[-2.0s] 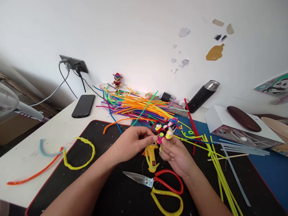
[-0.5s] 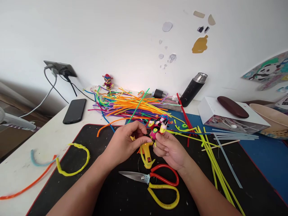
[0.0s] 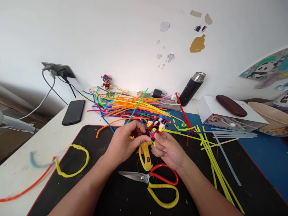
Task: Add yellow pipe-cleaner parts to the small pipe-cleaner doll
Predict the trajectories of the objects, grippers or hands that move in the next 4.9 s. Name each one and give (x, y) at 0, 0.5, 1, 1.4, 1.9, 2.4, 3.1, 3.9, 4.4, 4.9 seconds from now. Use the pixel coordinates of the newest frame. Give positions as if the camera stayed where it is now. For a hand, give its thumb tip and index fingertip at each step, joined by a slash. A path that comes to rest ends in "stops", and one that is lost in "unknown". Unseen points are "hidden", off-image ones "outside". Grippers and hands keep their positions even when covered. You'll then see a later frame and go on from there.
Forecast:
pipe-cleaner doll with a trailing yellow stem: (156, 127) (155, 126) (157, 125) (157, 126) (157, 127) (154, 136) (150, 137) (140, 123) (141, 121) (142, 122)
left hand: (152, 136)/(143, 134) (151, 136)/(143, 133) (152, 135)/(143, 134) (152, 135)/(142, 134) (140, 121)/(140, 130) (148, 133)/(149, 139) (147, 135)/(149, 137) (138, 122)/(141, 124) (139, 119)/(140, 120) (138, 120)/(139, 123)
right hand: (154, 133)/(160, 143) (154, 132)/(157, 140) (154, 132)/(158, 138) (155, 132)/(159, 141) (155, 136)/(164, 148) (154, 148)/(156, 151) (151, 149)/(154, 152) (151, 135)/(146, 142) (148, 139)/(141, 142) (151, 136)/(144, 144)

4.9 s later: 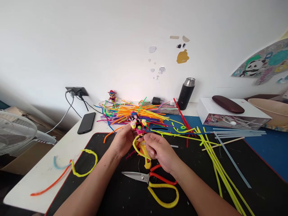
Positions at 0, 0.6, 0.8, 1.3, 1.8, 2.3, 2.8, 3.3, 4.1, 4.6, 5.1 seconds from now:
pipe-cleaner doll with a trailing yellow stem: (138, 124) (138, 124) (138, 124) (135, 123) (134, 123) (135, 123) (132, 121) (134, 121) (138, 124) (139, 125) (134, 123)
left hand: (135, 122)/(137, 126) (135, 123)/(136, 124) (135, 124)/(136, 126) (130, 121)/(131, 123) (131, 122)/(129, 125) (132, 123)/(130, 125) (129, 121)/(129, 124) (131, 122)/(129, 126) (137, 125)/(134, 128) (138, 126)/(135, 128) (131, 122)/(131, 126)
right hand: (144, 134)/(141, 142) (142, 136)/(140, 143) (143, 135)/(140, 143) (142, 136)/(140, 142) (146, 137)/(146, 140) (147, 135)/(150, 142) (148, 130)/(153, 138) (148, 131)/(151, 137) (145, 139)/(147, 138) stops

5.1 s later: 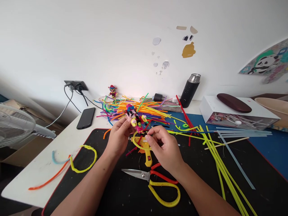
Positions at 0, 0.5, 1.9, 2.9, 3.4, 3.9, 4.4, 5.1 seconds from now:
pipe-cleaner doll with a trailing yellow stem: (135, 119) (112, 110) (108, 110) (126, 115) (127, 115) (128, 117) (113, 109) (115, 112)
pink lighter: hidden hidden hidden (141, 130) (147, 125) (152, 131) (154, 132) (159, 134)
left hand: (132, 118)/(132, 122) (114, 111)/(114, 112) (108, 109)/(109, 110) (124, 113)/(126, 115) (124, 114)/(127, 115) (126, 115)/(129, 117) (110, 109)/(115, 109) (112, 109)/(116, 110)
right hand: (147, 136)/(149, 137) (143, 140)/(145, 147) (136, 132)/(134, 131) (141, 135)/(148, 134) (149, 118)/(154, 124) (156, 122)/(159, 128) (156, 123)/(160, 130) (155, 124)/(160, 132)

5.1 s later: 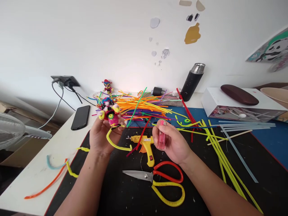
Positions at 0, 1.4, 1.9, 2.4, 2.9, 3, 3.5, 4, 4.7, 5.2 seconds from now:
pipe-cleaner doll with a trailing yellow stem: (110, 113) (129, 117) (130, 118) (130, 119) (133, 123) (135, 124) (137, 127) (138, 127) (140, 127) (124, 117)
pink lighter: (162, 136) (148, 142) (152, 142) (145, 142) (151, 143) (151, 143) (150, 144) (148, 143) (148, 143) (144, 151)
left hand: (106, 111)/(112, 110) (125, 119)/(126, 120) (126, 120)/(128, 119) (128, 123)/(128, 122) (130, 128)/(130, 126) (132, 129)/(132, 126) (135, 131)/(134, 128) (136, 132)/(134, 129) (137, 132)/(136, 129) (121, 117)/(122, 118)
right hand: (158, 125)/(162, 133) (144, 141)/(148, 143) (151, 129)/(145, 149) (143, 138)/(147, 144) (141, 142)/(154, 150) (142, 143)/(155, 151) (144, 145)/(153, 151) (144, 146)/(151, 152) (143, 146)/(150, 151) (136, 155)/(146, 158)

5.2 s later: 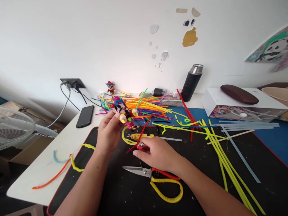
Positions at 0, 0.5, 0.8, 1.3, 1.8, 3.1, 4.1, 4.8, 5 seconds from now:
pipe-cleaner doll with a trailing yellow stem: (125, 113) (128, 114) (133, 116) (135, 116) (136, 118) (139, 118) (139, 119) (130, 115) (129, 114)
pink lighter: (143, 147) (150, 136) (151, 135) (152, 134) (153, 133) (153, 134) (152, 133) (152, 134) (146, 141)
left hand: (122, 113)/(123, 114) (125, 112)/(126, 117) (129, 115)/(129, 118) (132, 115)/(132, 117) (133, 115)/(136, 118) (137, 117)/(137, 119) (137, 117)/(138, 120) (128, 113)/(129, 114) (128, 112)/(128, 114)
right hand: (135, 151)/(144, 153) (140, 136)/(152, 144) (140, 135)/(153, 142) (141, 133)/(151, 141) (142, 132)/(150, 141) (145, 133)/(145, 132) (143, 133)/(149, 135) (142, 134)/(142, 137) (135, 143)/(135, 141)

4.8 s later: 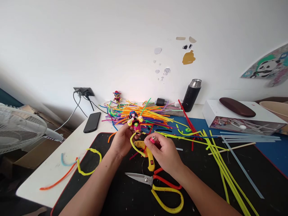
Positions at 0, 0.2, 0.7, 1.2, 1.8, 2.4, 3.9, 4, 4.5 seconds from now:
pipe-cleaner doll with a trailing yellow stem: (135, 122) (134, 122) (137, 123) (140, 126) (141, 128) (145, 125) (134, 122) stops
pink lighter: (154, 141) (149, 148) (156, 140) (157, 138) (157, 136) (160, 134) (162, 141) (163, 144) (158, 152)
left hand: (133, 121)/(133, 122) (133, 120)/(133, 122) (136, 123)/(138, 125) (140, 128)/(141, 127) (141, 129)/(143, 130) (140, 134)/(143, 130) (136, 128)/(136, 123) stops
right hand: (145, 141)/(145, 144) (138, 149)/(138, 147) (146, 140)/(147, 141) (150, 137)/(149, 139) (150, 136)/(150, 141) (152, 133)/(153, 138) (153, 139)/(162, 150) (154, 143)/(164, 154) (158, 165)/(158, 158)

